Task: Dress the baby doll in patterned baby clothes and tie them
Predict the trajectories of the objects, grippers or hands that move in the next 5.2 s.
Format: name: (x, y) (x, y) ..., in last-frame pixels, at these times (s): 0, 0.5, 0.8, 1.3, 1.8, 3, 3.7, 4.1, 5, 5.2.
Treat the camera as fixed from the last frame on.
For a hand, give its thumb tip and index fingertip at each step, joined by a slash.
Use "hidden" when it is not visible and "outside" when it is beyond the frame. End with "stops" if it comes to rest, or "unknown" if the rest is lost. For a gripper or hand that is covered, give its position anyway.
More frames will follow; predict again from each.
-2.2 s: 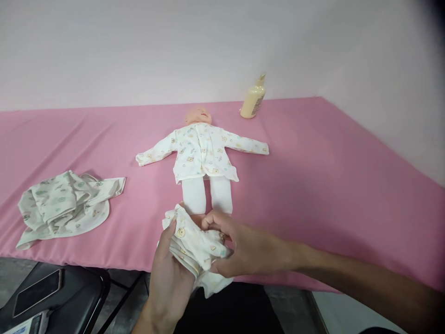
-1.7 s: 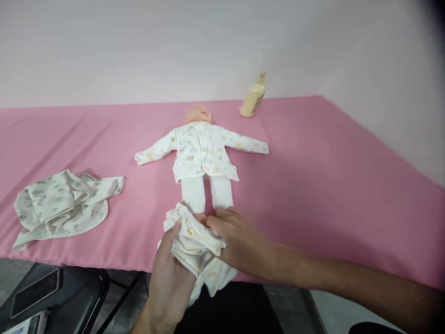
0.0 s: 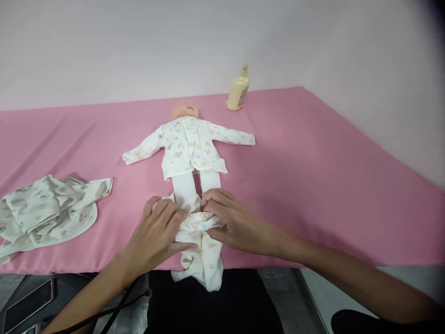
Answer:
white patterned baby pants: (199, 241) (197, 243) (196, 237) (198, 238) (195, 237) (191, 226) (203, 223) (210, 221) stops
left hand: (194, 246)/(190, 216) (189, 221)/(180, 212) (177, 203)/(182, 197) (203, 205)/(199, 212) (194, 204)/(188, 207) (194, 194)/(195, 192) (198, 167)/(207, 194) (203, 196)/(204, 190) (203, 197)/(205, 198) (202, 197)/(209, 196)
right hand: (215, 224)/(206, 223) (203, 215)/(202, 213) (203, 209)/(197, 204) (222, 238)/(212, 210) (215, 219)/(205, 206) (212, 186)/(210, 178) (228, 220)/(229, 233) (264, 226)/(262, 220) (277, 233)/(273, 239) (277, 253)/(268, 251)

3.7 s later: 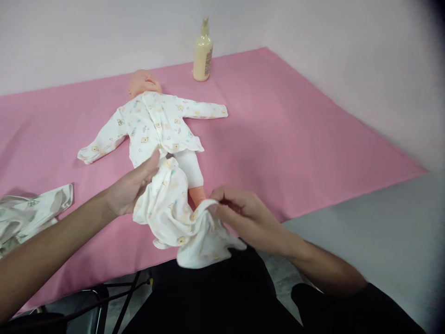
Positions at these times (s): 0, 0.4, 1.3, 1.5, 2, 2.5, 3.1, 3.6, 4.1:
white patterned baby pants: (181, 215) (189, 209) (191, 208) (190, 208) (190, 210) (190, 211) (196, 195) (194, 203) (187, 193)
left hand: (163, 153)/(181, 181) (176, 184)/(177, 177) (176, 186)/(179, 186) (176, 186)/(183, 182) (177, 186)/(184, 178) (173, 185)/(180, 181) (168, 183)/(176, 177) (171, 177)/(178, 189) (145, 163)/(149, 177)
right hand: (206, 204)/(211, 217) (244, 199)/(242, 193) (257, 203)/(254, 209) (259, 222)/(251, 221) (257, 230)/(246, 225) (260, 209)/(273, 221) (311, 183)/(294, 182) (278, 208)/(288, 214) (281, 199)/(286, 205)

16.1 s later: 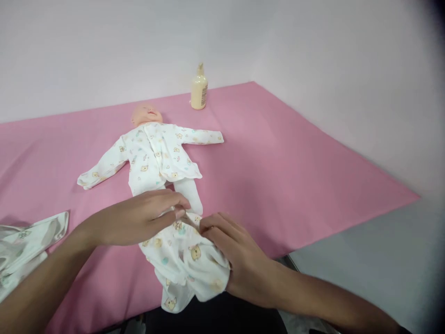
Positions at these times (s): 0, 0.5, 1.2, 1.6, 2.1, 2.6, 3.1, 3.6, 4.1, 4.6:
white patterned baby pants: (185, 260) (189, 276) (194, 268) (191, 254) (193, 252) (194, 249) stops
left hand: (179, 213)/(191, 211) (189, 222)/(206, 224) (195, 224)/(206, 225) (196, 222)/(200, 226) (186, 213)/(201, 224) (188, 211)/(209, 217) (197, 213)/(210, 215) (200, 211)/(211, 216) (200, 211)/(209, 218) (206, 216)/(213, 216)
right hand: (204, 257)/(199, 248) (200, 286)/(215, 288) (219, 257)/(223, 253) (224, 229)/(218, 222) (228, 235)/(216, 214) (242, 229)/(248, 226) (241, 239)/(229, 235) (230, 233)/(231, 224) (222, 236)/(224, 225) (224, 232)/(224, 221)

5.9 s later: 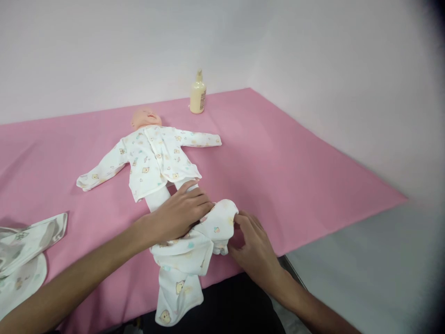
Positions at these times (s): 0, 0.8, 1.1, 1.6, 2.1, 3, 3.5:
white patterned baby pants: (193, 249) (189, 251) (187, 255) (184, 249) (186, 237) (185, 235) (180, 228)
left hand: (195, 211)/(212, 215) (178, 225)/(195, 217) (161, 246)/(163, 243) (151, 206)/(151, 212) (151, 210)/(152, 212) (145, 224)/(146, 221) (137, 212)/(140, 214)
right hand: (230, 232)/(229, 227) (232, 238)/(227, 237) (213, 199)/(215, 204) (211, 222)/(212, 222) (198, 185)/(194, 183) (196, 195)/(198, 196) (193, 190)/(197, 193)

